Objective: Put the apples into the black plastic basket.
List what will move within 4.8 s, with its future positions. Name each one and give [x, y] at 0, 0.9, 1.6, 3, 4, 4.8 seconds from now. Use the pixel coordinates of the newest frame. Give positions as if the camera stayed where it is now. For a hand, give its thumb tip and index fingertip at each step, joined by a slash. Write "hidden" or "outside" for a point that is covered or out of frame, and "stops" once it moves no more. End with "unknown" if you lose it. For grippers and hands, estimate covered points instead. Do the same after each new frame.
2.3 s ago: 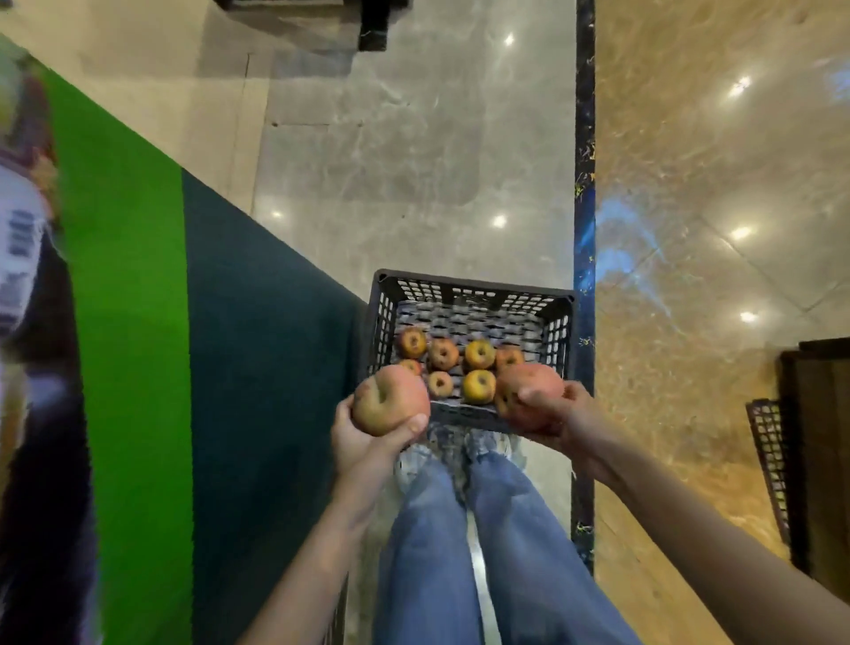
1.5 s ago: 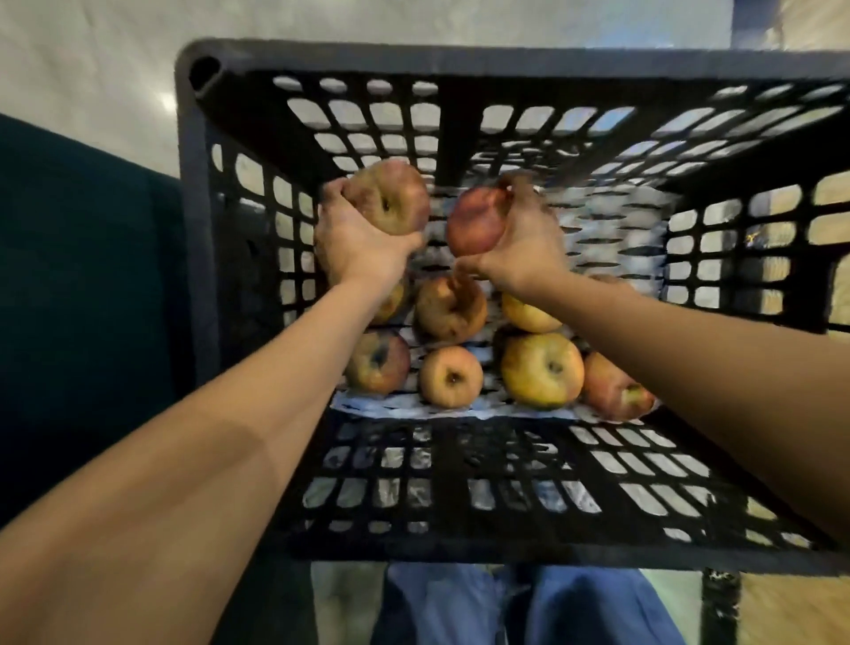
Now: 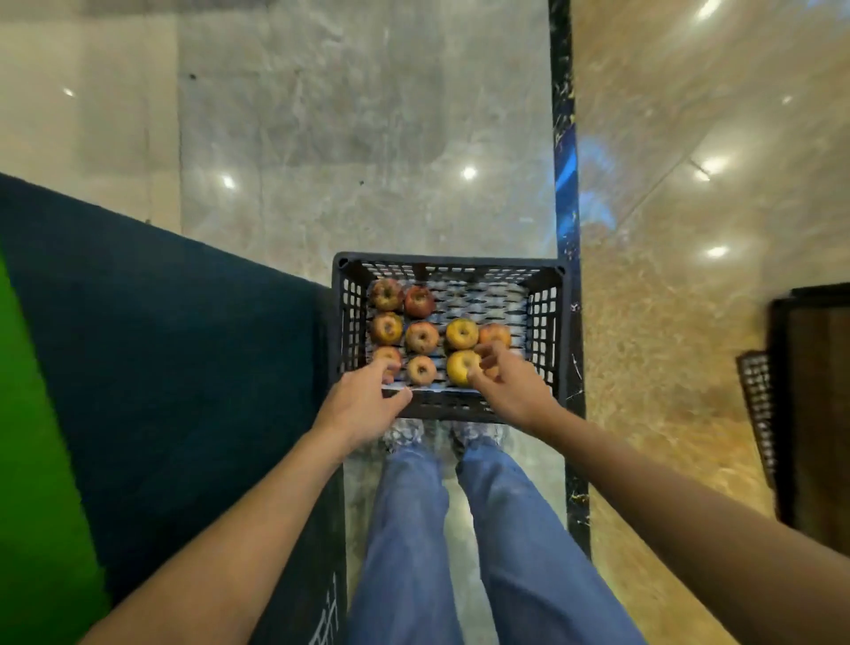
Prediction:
left hand: [411, 386]/[402, 362] outside outside outside outside outside
right hand: [465, 368]/[473, 354] outside outside outside outside outside

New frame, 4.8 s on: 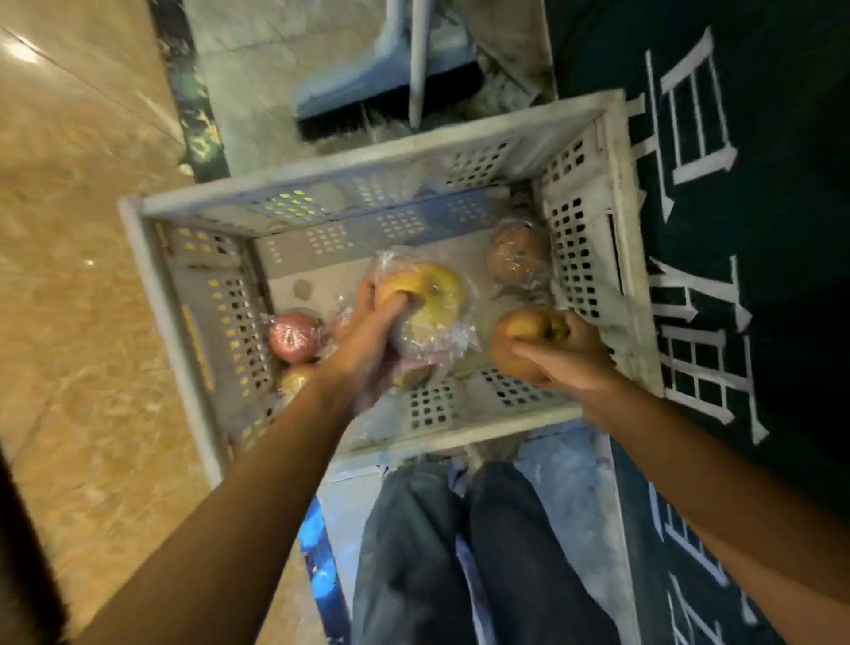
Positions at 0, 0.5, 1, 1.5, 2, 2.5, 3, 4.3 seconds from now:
yellow-orange apple: [529, 343] [505, 407] [535, 443] [514, 473] [509, 510] [481, 504] [431, 348] [416, 323]
plastic-wrapped yellow apple: [421, 305] [228, 516] [179, 538] [85, 584] outside [74, 594] [236, 297] [278, 277]
left hand: [422, 297]/[415, 274] [82, 618]/[296, 421] [24, 525]/[268, 474] outside/[166, 478] unknown
right hand: [503, 346]/[522, 325] [454, 421]/[502, 345] [492, 459]/[528, 360] [464, 494]/[506, 396] [461, 524]/[505, 429] [432, 524]/[487, 427] [407, 347]/[434, 315] [392, 319]/[418, 293]

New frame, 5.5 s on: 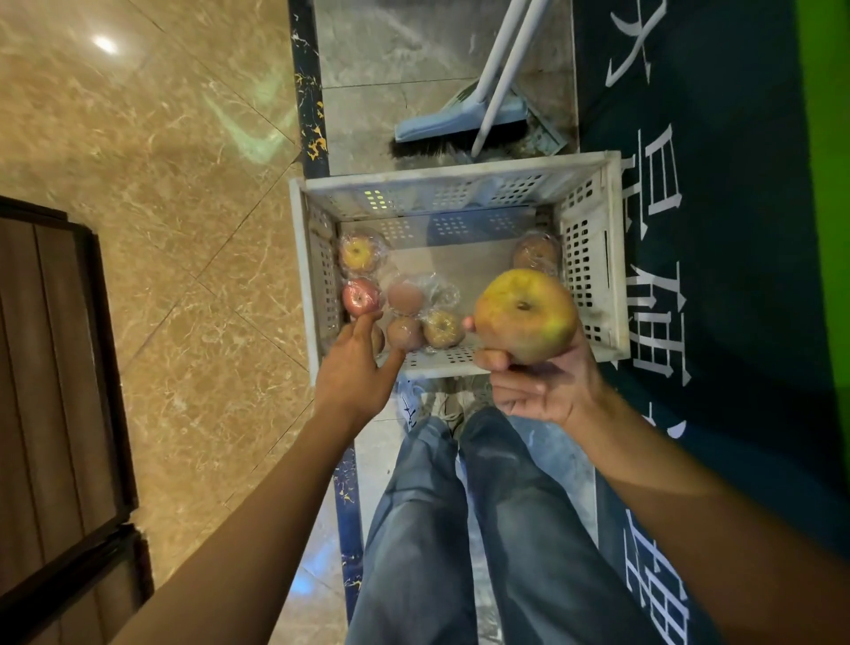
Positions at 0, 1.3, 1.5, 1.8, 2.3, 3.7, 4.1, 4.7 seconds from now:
yellow-orange apple: [525, 317] [530, 286] [548, 292] [546, 304] [538, 308] [522, 327] [518, 343] [540, 350]
plastic-wrapped reddish apple: [537, 254] [537, 254] [537, 254] [537, 259] [534, 251] hidden hidden [377, 293]
left hand: [404, 338]/[380, 311] [419, 273]/[403, 251] [483, 252]/[473, 224] [531, 285]/[533, 239] [542, 272]/[527, 230] unknown
right hand: [527, 281]/[445, 328] [551, 280]/[518, 272] [543, 279]/[543, 273] [538, 297]/[551, 286] [530, 302]/[538, 290] [508, 310]/[521, 288] [502, 330]/[515, 306] [522, 341]/[535, 313]

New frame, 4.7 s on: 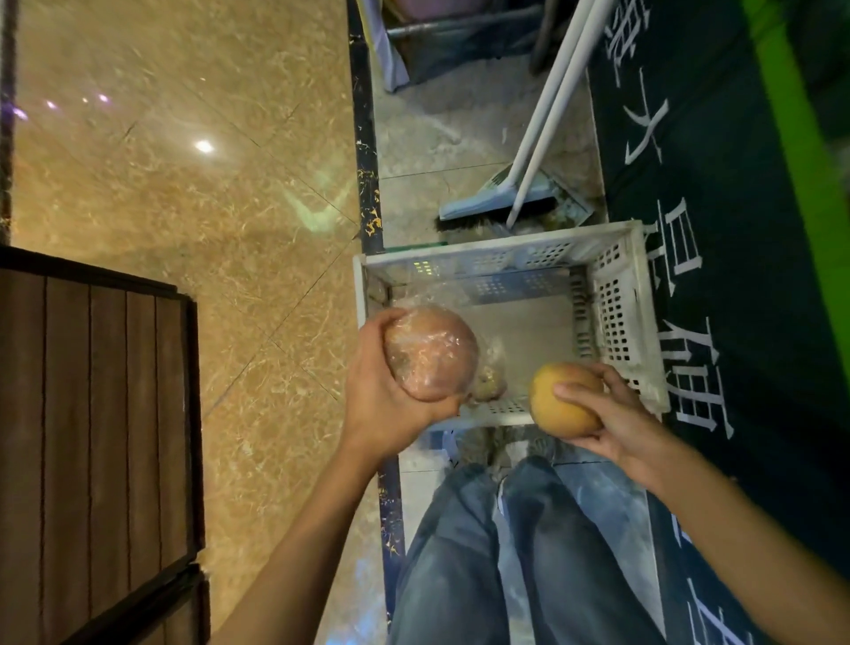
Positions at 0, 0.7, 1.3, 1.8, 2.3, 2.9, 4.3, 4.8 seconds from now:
yellow-orange apple: [567, 399] [526, 339] [524, 346] [537, 358] [604, 387] [722, 602] outside outside
plastic-wrapped reddish apple: [430, 352] [457, 301] [454, 312] [447, 317] [447, 317] [447, 317] hidden hidden
left hand: [467, 398]/[412, 307] [474, 312]/[445, 286] [466, 328]/[441, 295] [454, 329]/[435, 324] [477, 402]/[462, 389] [495, 463]/[481, 423] outside outside
right hand: [550, 390]/[562, 366] [515, 331]/[527, 323] [515, 340]/[525, 332] [524, 351]/[539, 340] [581, 377]/[602, 352] [747, 576]/[769, 549] outside outside

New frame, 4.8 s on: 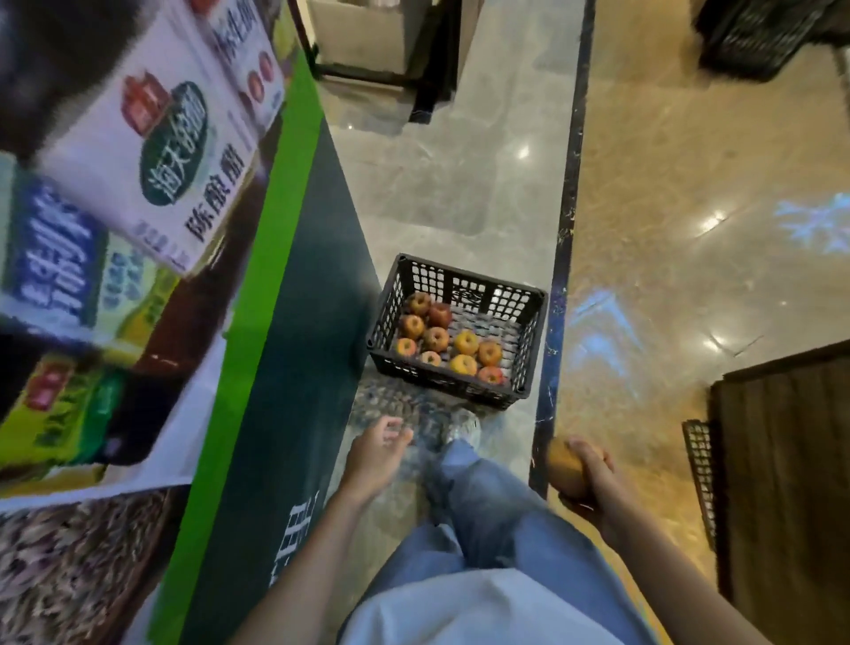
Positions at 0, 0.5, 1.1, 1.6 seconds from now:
yellow-orange apple: [568, 465] [509, 330] [479, 299] [473, 317]
left hand: [409, 432]/[405, 426] [413, 297]/[409, 293] [450, 264]/[449, 247] [449, 274]/[446, 265]
right hand: [566, 441]/[572, 448] [504, 312]/[520, 323] [472, 287]/[489, 296] [461, 313]/[488, 310]

